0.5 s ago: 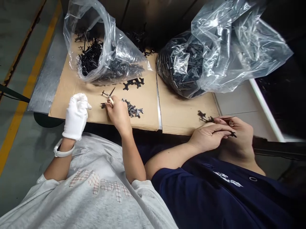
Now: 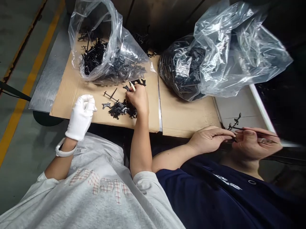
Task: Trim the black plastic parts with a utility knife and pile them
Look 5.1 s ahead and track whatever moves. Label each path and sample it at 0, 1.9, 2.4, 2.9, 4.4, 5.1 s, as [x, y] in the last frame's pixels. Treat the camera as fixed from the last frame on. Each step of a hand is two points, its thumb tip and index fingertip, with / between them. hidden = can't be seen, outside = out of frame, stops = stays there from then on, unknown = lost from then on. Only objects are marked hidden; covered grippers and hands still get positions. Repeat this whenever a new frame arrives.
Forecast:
utility knife: [132, 87] [123, 141] [141, 140] [139, 123] [138, 125] [121, 132]
small black plastic part: [127, 88] hidden [115, 135] [116, 125] [116, 114] [116, 128]
right hand: [128, 93]/[127, 91] [122, 148]/[109, 122] [124, 155]/[113, 123] [116, 120]/[117, 122] [121, 128]/[122, 105] [118, 136]/[108, 118]

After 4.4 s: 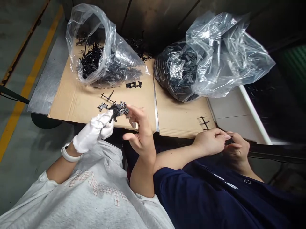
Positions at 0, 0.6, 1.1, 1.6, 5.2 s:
utility knife: [134, 125] [118, 132] [138, 128] [123, 99] [140, 134]
small black plastic part: [114, 115] [113, 128] [116, 129] [115, 111] hidden
left hand: [112, 115]/[105, 125] [112, 126]/[113, 135] [117, 123]/[108, 142] [86, 100]/[88, 109] unknown
right hand: [119, 128]/[119, 106] [116, 136]/[106, 119] [118, 127]/[108, 122] [117, 95]/[117, 98] [112, 134]/[112, 127]

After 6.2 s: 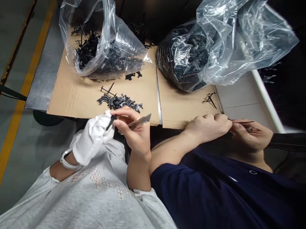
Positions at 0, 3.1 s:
small black plastic part: [111, 122] [106, 128]
right hand: [113, 118]/[112, 115] [109, 124]/[106, 121]

